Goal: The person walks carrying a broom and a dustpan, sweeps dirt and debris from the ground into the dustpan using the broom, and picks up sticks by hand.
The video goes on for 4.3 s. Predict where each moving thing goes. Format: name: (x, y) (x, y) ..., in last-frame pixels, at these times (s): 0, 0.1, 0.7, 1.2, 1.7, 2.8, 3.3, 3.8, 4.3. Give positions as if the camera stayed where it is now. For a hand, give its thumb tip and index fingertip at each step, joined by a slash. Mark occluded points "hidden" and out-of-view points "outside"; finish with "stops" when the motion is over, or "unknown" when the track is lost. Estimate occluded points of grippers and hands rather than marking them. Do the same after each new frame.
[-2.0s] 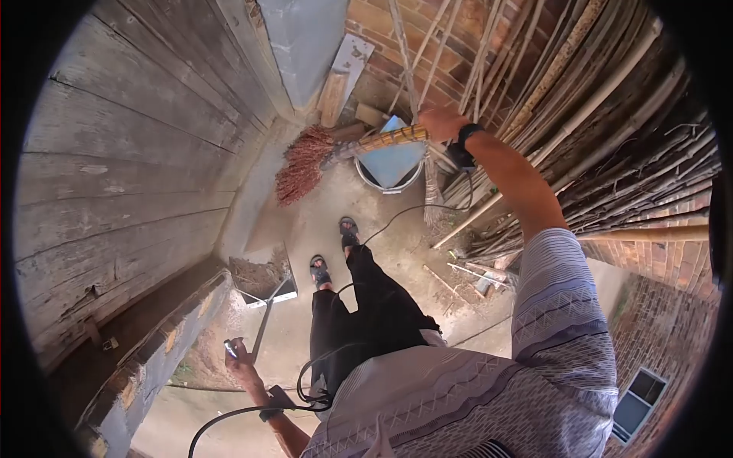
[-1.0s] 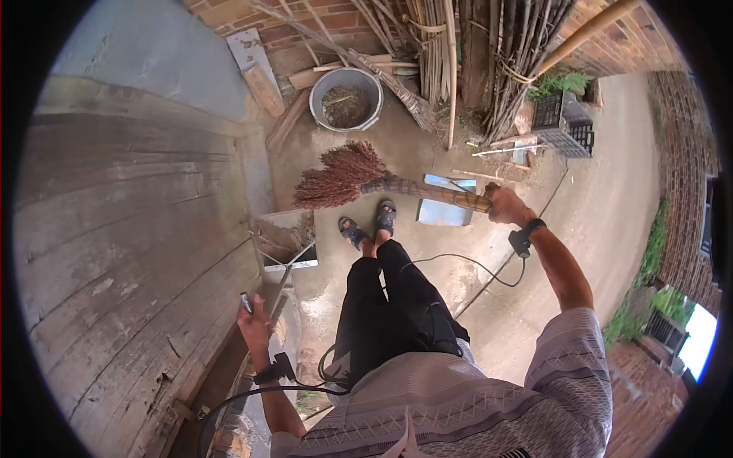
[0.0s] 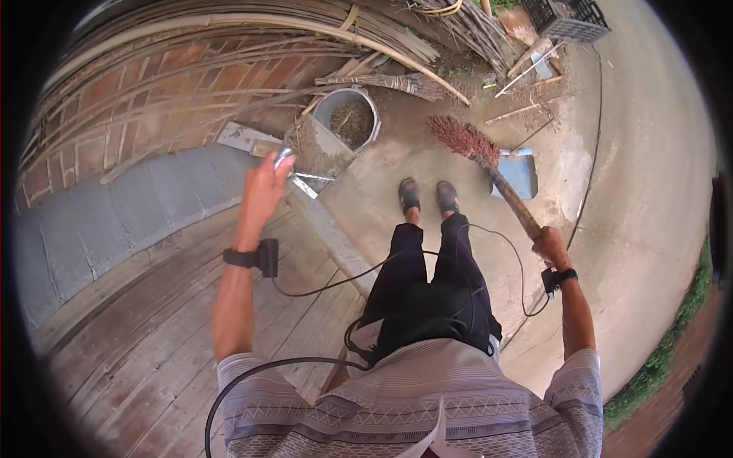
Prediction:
red straw broom: (490, 169) (487, 180) (503, 244) (516, 229) (526, 207) (519, 230) (518, 238) (518, 235) (450, 228)
long-handled metal dustpan: (315, 158) (310, 136) (345, 118) (366, 111) (384, 127) (417, 280) (450, 272) (463, 239) (461, 232)
blue dustpan: (515, 175) (514, 172) (512, 151) stops
left hand: (291, 157)/(282, 160) (326, 146)/(313, 146) (410, 147)/(398, 140) (421, 156)/(410, 149) (391, 166)/(376, 163) (350, 320)/(354, 323) (406, 309)/(404, 314) (425, 272)/(424, 275) (447, 264)/(446, 274)
right hand: (537, 245)/(542, 239) (524, 260)/(530, 255) (501, 323)/(507, 320) (518, 305)/(522, 303) (534, 314)/(539, 304) (520, 280)/(523, 273) (520, 279)/(521, 276) (524, 271)/(526, 268) (484, 290)/(484, 265)

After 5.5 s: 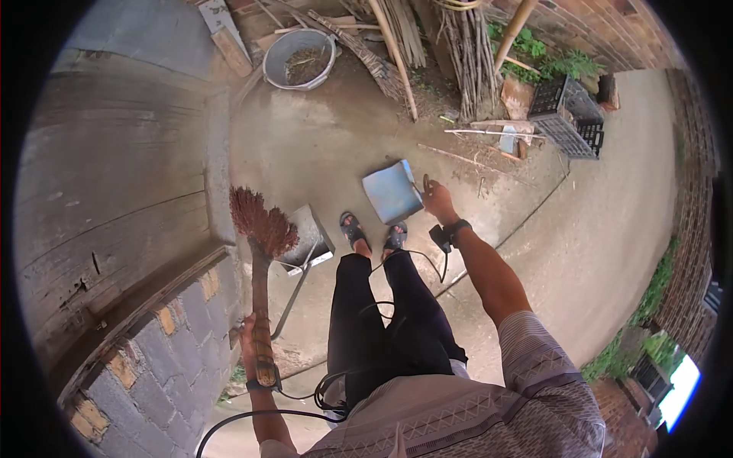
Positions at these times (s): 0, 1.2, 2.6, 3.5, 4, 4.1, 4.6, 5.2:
red straw broom: (261, 263) (217, 247) (230, 163) (495, 212) (543, 249) (545, 252) (559, 200) (579, 188)
long-handled metal dustpan: (305, 240) (238, 220) (268, 159) (378, 194) (439, 192) (444, 190) (466, 176) (477, 202)
blue dustpan: (393, 191) (294, 58) stops
left hand: (251, 313)/(258, 313) (217, 285)/(228, 289) (216, 195)/(225, 195) (303, 212)/(302, 213) (381, 206)/(377, 208) (387, 201)/(383, 203) (420, 214)/(415, 216) (442, 251)/(436, 253)
right hand: (421, 191)/(427, 183) (246, 9)/(253, 2) (193, 209)/(202, 210) (509, 269)/(492, 253) (531, 284)/(527, 287) (535, 284)/(532, 286) (560, 222)/(560, 217) (585, 238)/(582, 224)

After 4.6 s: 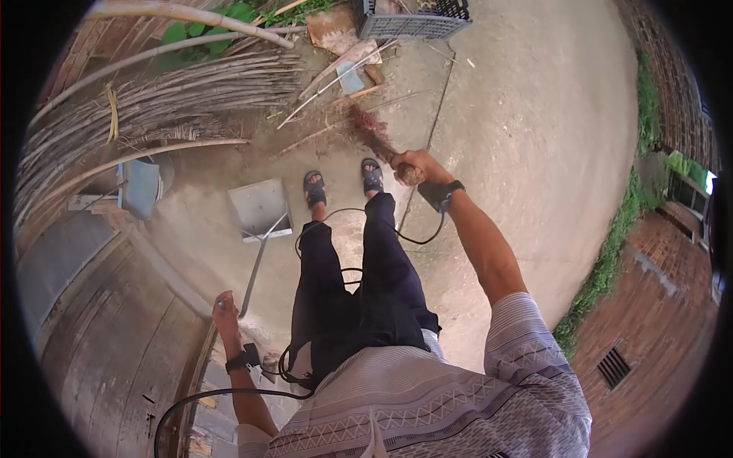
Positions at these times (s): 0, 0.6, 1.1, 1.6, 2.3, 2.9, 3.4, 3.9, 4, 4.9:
red straw broom: (380, 145) (405, 106) (319, 154) (338, 144) (341, 175) (318, 177) (376, 137) (339, 107) (319, 100) (324, 165)
long-handled metal dustpan: (260, 210) (289, 221) (287, 223) (265, 241) (263, 259) (277, 244) (282, 222) (280, 214) (284, 214) (284, 210)
long tan stick: (318, 133) (318, 133) (318, 133) (318, 133) (318, 133) (318, 133) (318, 133) (318, 133) (318, 133) (290, 110)
left hand: (228, 291)/(231, 290) (264, 303)/(267, 303) (271, 310)/(273, 309) (262, 306)/(264, 305) (268, 314)/(269, 313) (268, 306)/(269, 305) (269, 289)/(270, 289) (274, 288)/(274, 286) (274, 286)/(274, 285) (274, 279)/(274, 278)
right hand: (397, 172)/(395, 164) (448, 169)/(446, 143) (332, 192)/(333, 185) (351, 194)/(352, 185) (353, 223)/(355, 215) (361, 239)/(367, 213) (386, 187)/(391, 177) (338, 144)/(340, 142) (316, 133)/(319, 131) (352, 220)/(358, 191)

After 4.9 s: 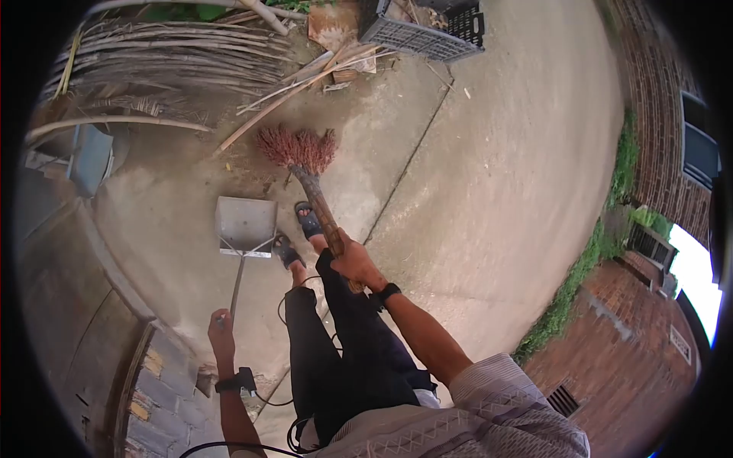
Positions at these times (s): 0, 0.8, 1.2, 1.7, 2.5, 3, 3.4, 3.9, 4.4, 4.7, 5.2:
red straw broom: (307, 181) (256, 214) (233, 214) (256, 209) (267, 187) (194, 257) (160, 203) (183, 220) (168, 224) (232, 180) (275, 185)
long-handled metal dustpan: (246, 227) (242, 242) (240, 241) (240, 241) (239, 241) (239, 242) (240, 253) stops
long tan stick: (275, 104) (230, 136) stops
left hand: (227, 312)/(227, 310) (220, 324)/(218, 323) (227, 321)/(224, 318) (229, 315)/(225, 313) (226, 311)/(223, 308) (222, 327)/(218, 325) (224, 337)/(219, 334) (224, 326)/(221, 323) (225, 322)/(223, 320) stops
right hand: (332, 256)/(343, 220) (298, 288)/(302, 258) (262, 271)/(265, 250) (300, 268)/(300, 241) (326, 268)/(332, 229) (250, 303)/(242, 272) (191, 235)/(192, 225) (217, 256)/(216, 241) (215, 258)/(216, 236) (282, 233)/(288, 205) (334, 243)/(336, 213)

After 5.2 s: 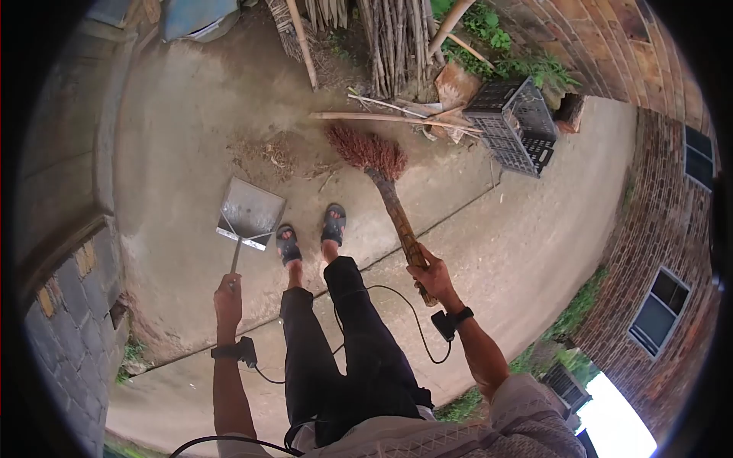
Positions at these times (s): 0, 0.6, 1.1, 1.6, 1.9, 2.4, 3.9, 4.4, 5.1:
red straw broom: (384, 187) (379, 198) (406, 217) (440, 266) (417, 218) (305, 99) (305, 56) (304, 63) (300, 71)
long bamboo pole: (302, 41) (302, 41) (302, 41) (302, 41) outside outside hidden outside outside
left hand: (237, 278)/(237, 276) (238, 278)/(236, 274) (235, 303)/(206, 283) (152, 59)/(151, 35) unknown
right hand: (411, 265)/(420, 241) (409, 276)/(416, 253) (440, 289)/(437, 268) (438, 302)/(441, 305) (406, 264)/(405, 266) (244, 172)/(254, 176) (252, 68)/(260, 71) (216, 74)/(227, 86) (241, 94)/(246, 89)

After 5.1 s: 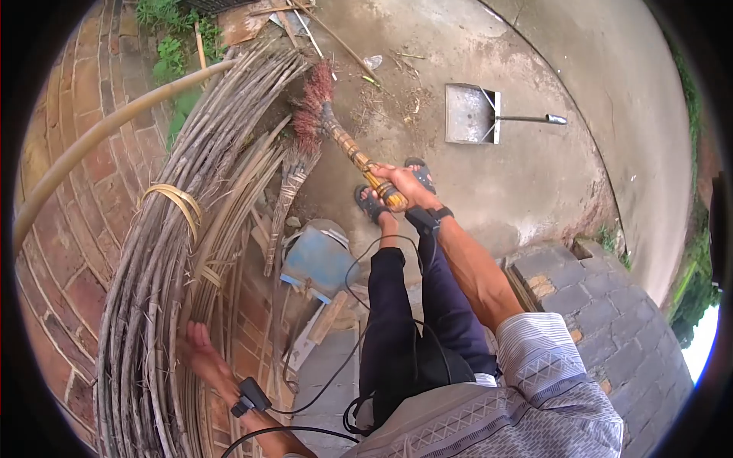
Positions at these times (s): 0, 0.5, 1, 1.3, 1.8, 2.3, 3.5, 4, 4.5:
red straw broom: (337, 132) (412, 152) (421, 154) (443, 126) (392, 94) (327, 51) (394, 133) (447, 121) (457, 125)
thin white stick: (307, 30) (307, 30) (307, 30) (307, 30) (307, 30) (342, 89) (401, 132) (399, 115) (399, 115)
left hand: (175, 337)/(184, 325) (175, 337)/(186, 323) (174, 335)/(181, 323) (173, 333)/(182, 321) (175, 335)/(182, 324) (179, 336)/(184, 328) (181, 336)/(186, 328) (179, 335)/(186, 325) (397, 179)/(396, 177)
right hand: (383, 166)/(375, 165) (447, 218)/(444, 205) (468, 201)/(462, 194) (490, 201)/(486, 187) (427, 149)/(425, 142) (369, 108)/(374, 93) (429, 207)/(430, 195) (477, 196)/(481, 180) (496, 203)/(496, 192)

